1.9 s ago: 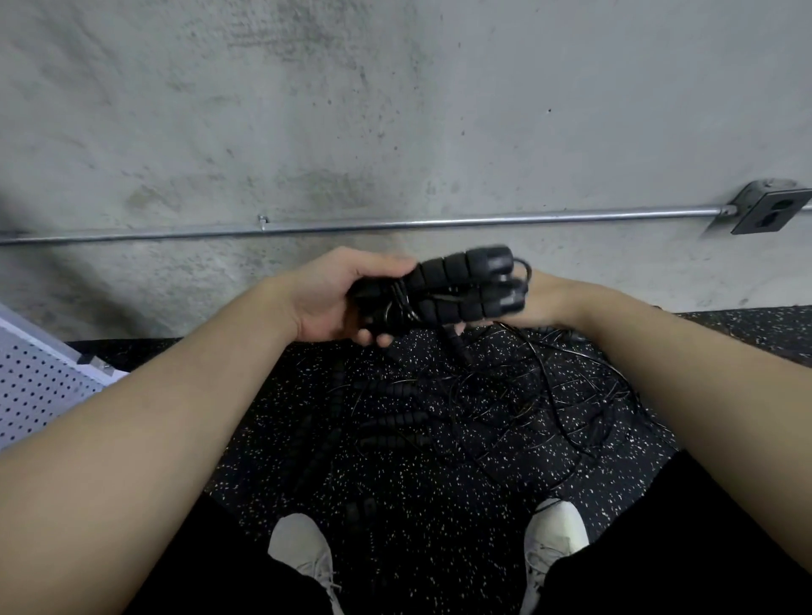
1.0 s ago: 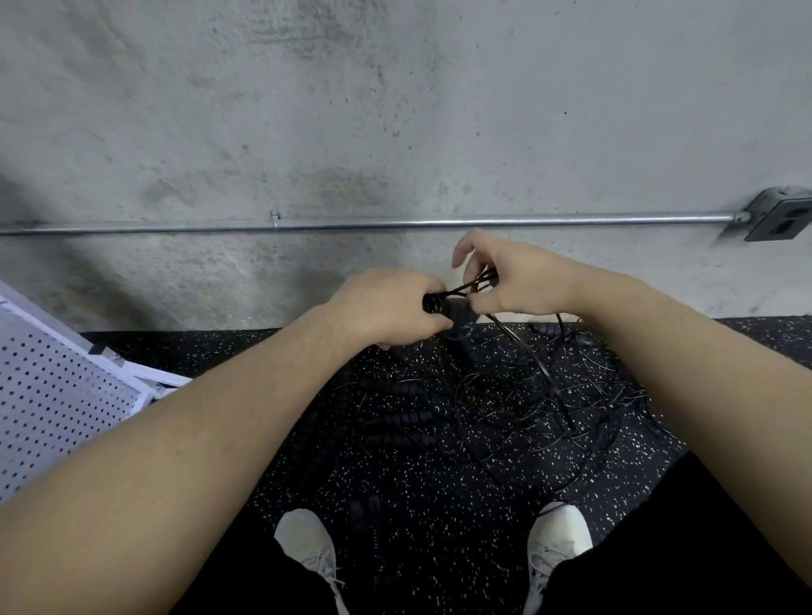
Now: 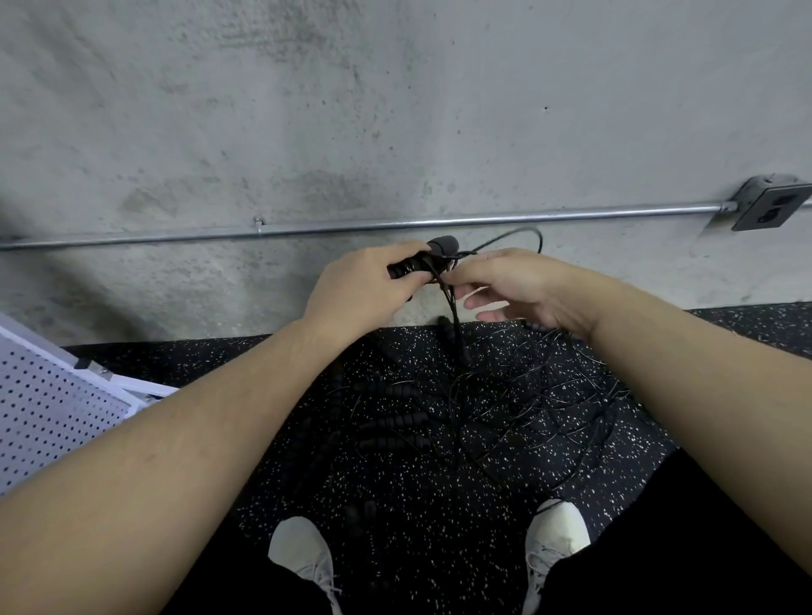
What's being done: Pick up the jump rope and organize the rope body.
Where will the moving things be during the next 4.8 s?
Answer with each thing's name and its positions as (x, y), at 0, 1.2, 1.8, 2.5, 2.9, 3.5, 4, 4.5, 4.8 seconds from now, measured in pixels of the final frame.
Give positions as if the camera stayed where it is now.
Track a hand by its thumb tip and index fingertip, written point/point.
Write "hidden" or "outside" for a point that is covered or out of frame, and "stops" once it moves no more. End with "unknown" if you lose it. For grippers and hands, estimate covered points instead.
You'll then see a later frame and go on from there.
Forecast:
black jump rope with paired foam handles: (421, 265) (401, 253) (390, 226) (428, 286) (442, 344) (424, 280) (406, 283) (402, 259) (393, 255)
left hand: (428, 269)/(437, 244) (405, 246)/(419, 242) (371, 205)/(390, 230) (418, 269)/(428, 285) (451, 347)/(451, 326) (431, 287)/(425, 259) (406, 264)/(414, 261) (408, 228)/(413, 258) (399, 228)/(402, 246)
right hand: (438, 280)/(443, 287) (411, 262)/(433, 273) (429, 251)/(453, 289) (461, 309)/(501, 312) (450, 305)/(464, 307) (439, 284)/(453, 276) (446, 316)/(437, 318) (456, 321)/(448, 318) (461, 339)/(459, 314)

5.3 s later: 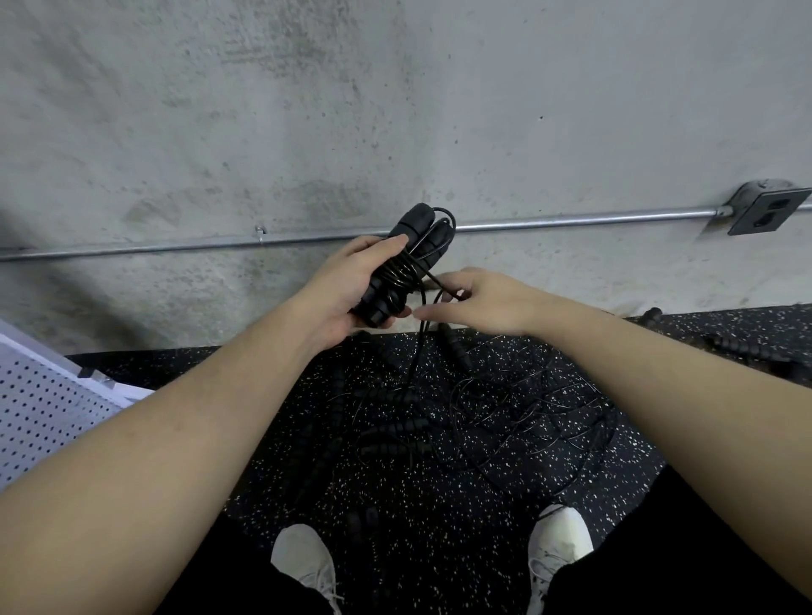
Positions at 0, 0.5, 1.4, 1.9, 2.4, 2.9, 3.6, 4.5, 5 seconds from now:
black jump rope with paired foam handles: (403, 265) (386, 257) (397, 254) (452, 342) (428, 308) (427, 285) (419, 272) (431, 285) (409, 275)
left hand: (413, 240)/(408, 251) (390, 228)/(390, 247) (391, 230)/(418, 261) (458, 364)/(464, 327) (437, 318)/(423, 308) (435, 287)/(440, 257) (432, 274)/(440, 242) (443, 294)/(442, 261) (418, 281)/(413, 249)
right hand: (414, 309)/(415, 302) (417, 271)/(444, 282) (437, 277)/(487, 302) (463, 324)/(483, 325) (445, 293)/(444, 284) (443, 274)/(447, 258) (437, 267)/(435, 284) (445, 281)/(434, 262) (439, 279)/(434, 275)

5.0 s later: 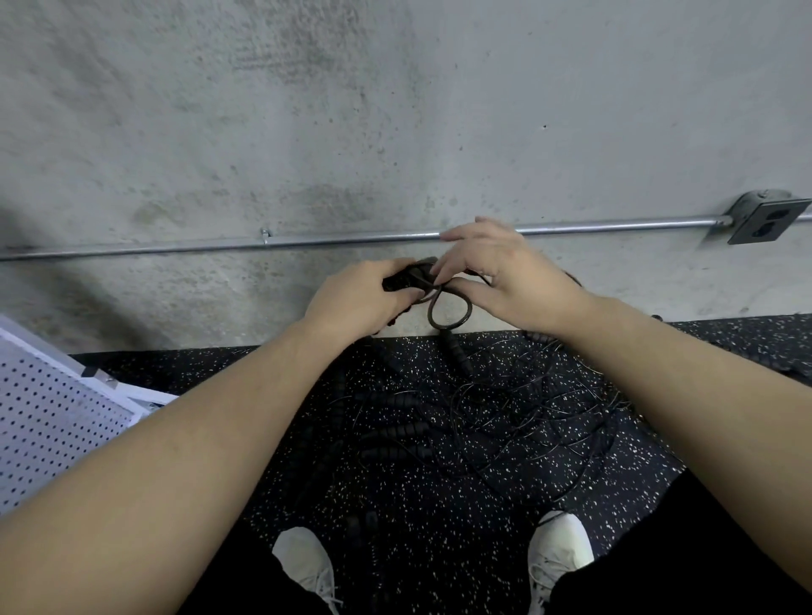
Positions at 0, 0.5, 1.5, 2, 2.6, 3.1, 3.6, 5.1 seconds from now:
black jump rope with paired foam handles: (414, 279) (335, 284) (430, 283) (407, 276) (407, 248) (448, 344) (453, 332) (399, 273)
left hand: (422, 285)/(417, 253) (348, 251)/(349, 226) (443, 275)/(458, 260) (413, 243)/(413, 236) (394, 214)/(430, 242) (466, 328)/(482, 321) (467, 342)/(460, 299) (408, 265)/(409, 268)
right hand: (444, 283)/(439, 279) (493, 333)/(496, 334) (436, 285)/(444, 286) (453, 314)/(441, 300) (465, 275)/(462, 310) (490, 337)/(487, 327) (475, 305)/(462, 302) (477, 296)/(468, 319)

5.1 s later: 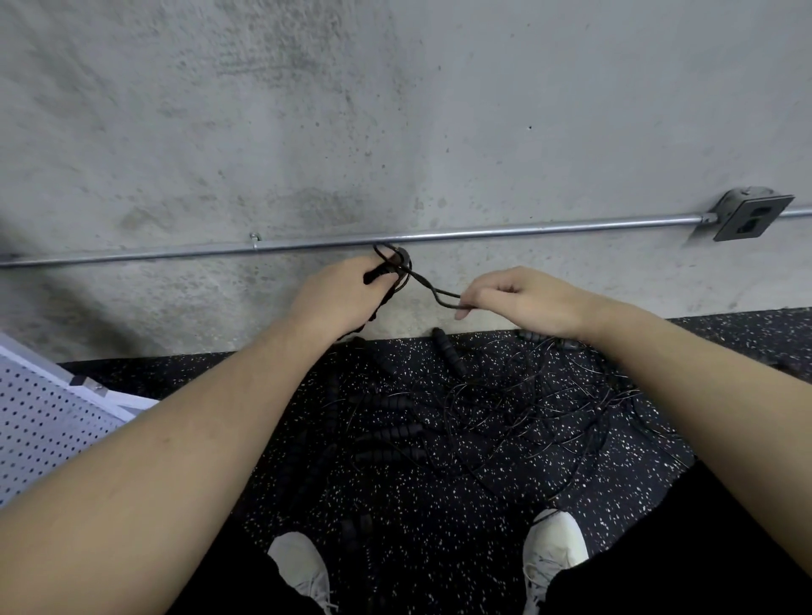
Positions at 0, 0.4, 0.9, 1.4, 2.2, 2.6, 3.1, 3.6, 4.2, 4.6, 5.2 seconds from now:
black jump rope with paired foam handles: (386, 275) (422, 267) (408, 261) (405, 275) (377, 284) (402, 287) (402, 268) (422, 315) (451, 343) (439, 304) (436, 276)
left hand: (395, 267)/(397, 270) (431, 265)/(442, 239) (417, 261)/(424, 227) (420, 273)/(422, 247) (385, 266)/(395, 241) (410, 266)/(428, 251) (396, 235)/(416, 238) (426, 299)/(440, 282) (463, 365)/(467, 290) (456, 312)/(448, 281) (450, 283)/(445, 241)
right hand: (463, 297)/(455, 320) (442, 276)/(450, 289) (471, 239)/(491, 267) (513, 234)/(515, 243) (470, 311)/(466, 304) (451, 327)/(466, 331) (456, 272)/(463, 313) (471, 320)/(499, 323) (464, 308)/(457, 322) (451, 272)/(458, 278) (462, 253)/(471, 253)

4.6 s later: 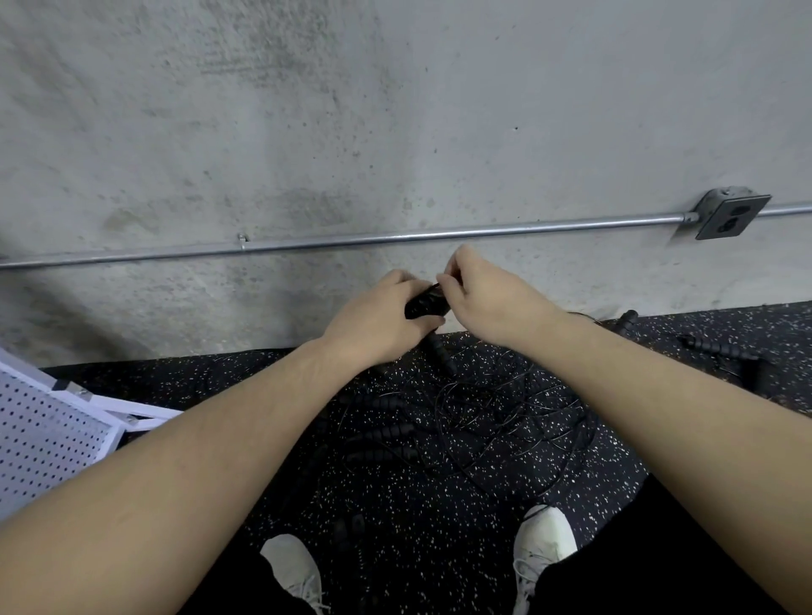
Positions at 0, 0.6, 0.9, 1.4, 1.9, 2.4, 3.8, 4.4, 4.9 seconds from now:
black jump rope with paired foam handles: (428, 303) (424, 276) (427, 286) (429, 276) (413, 277) (398, 319) (429, 297) (343, 402) (383, 504)
left hand: (444, 311)/(436, 281) (437, 283)/(432, 241) (437, 278)/(437, 234) (444, 284)/(453, 243) (433, 276)/(440, 249) (425, 296)/(438, 264) (433, 331)/(420, 265) (372, 416)/(350, 395) (407, 511)/(372, 480)
right hand: (438, 272)/(446, 277) (449, 252)/(459, 253) (452, 252)/(457, 255) (458, 256)/(466, 253) (456, 260)/(452, 257) (439, 268)/(444, 280) (450, 250)/(465, 264) (429, 370)/(431, 373) (403, 452)/(406, 457)

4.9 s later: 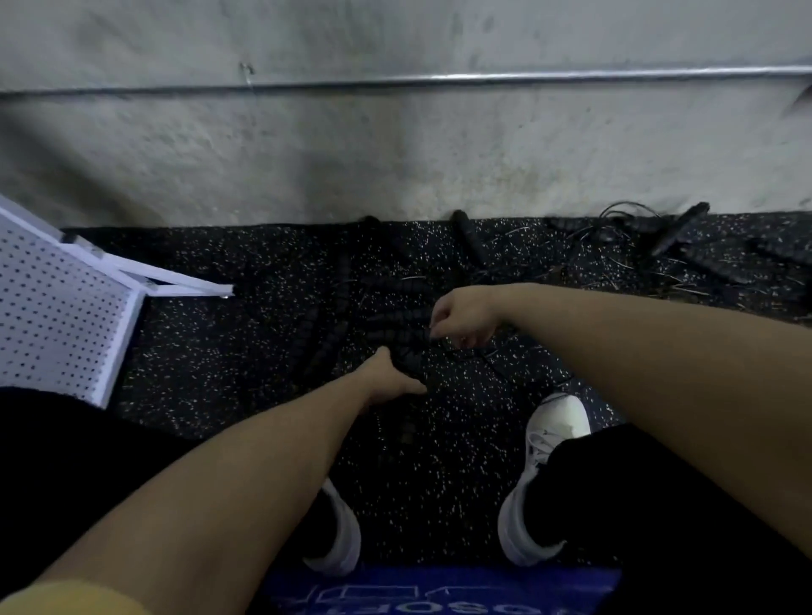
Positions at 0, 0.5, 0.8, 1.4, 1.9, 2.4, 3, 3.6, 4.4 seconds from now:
black jump rope with paired foam handles: (406, 378) (419, 455) (429, 438) stops
black jump rope with loose cord: (398, 316) (398, 316) (398, 316) (390, 315) (391, 324) (404, 240) (508, 126) (449, 91) (416, 50)
left hand: (430, 386)/(394, 357) (420, 427)/(397, 402) (414, 396)/(393, 379) (356, 346)/(351, 326) (365, 341)/(360, 325) (374, 270)/(372, 248) (433, 77)/(431, 81) (477, 96)/(457, 60) (465, 22)/(447, 5)
right hand: (430, 329)/(432, 336) (459, 398)/(458, 406) (435, 382)/(431, 381) (424, 326)/(414, 311) (419, 335)/(423, 316) (435, 255)/(439, 238) (507, 179)/(510, 177) (456, 121)/(445, 157) (460, 132)/(460, 158)

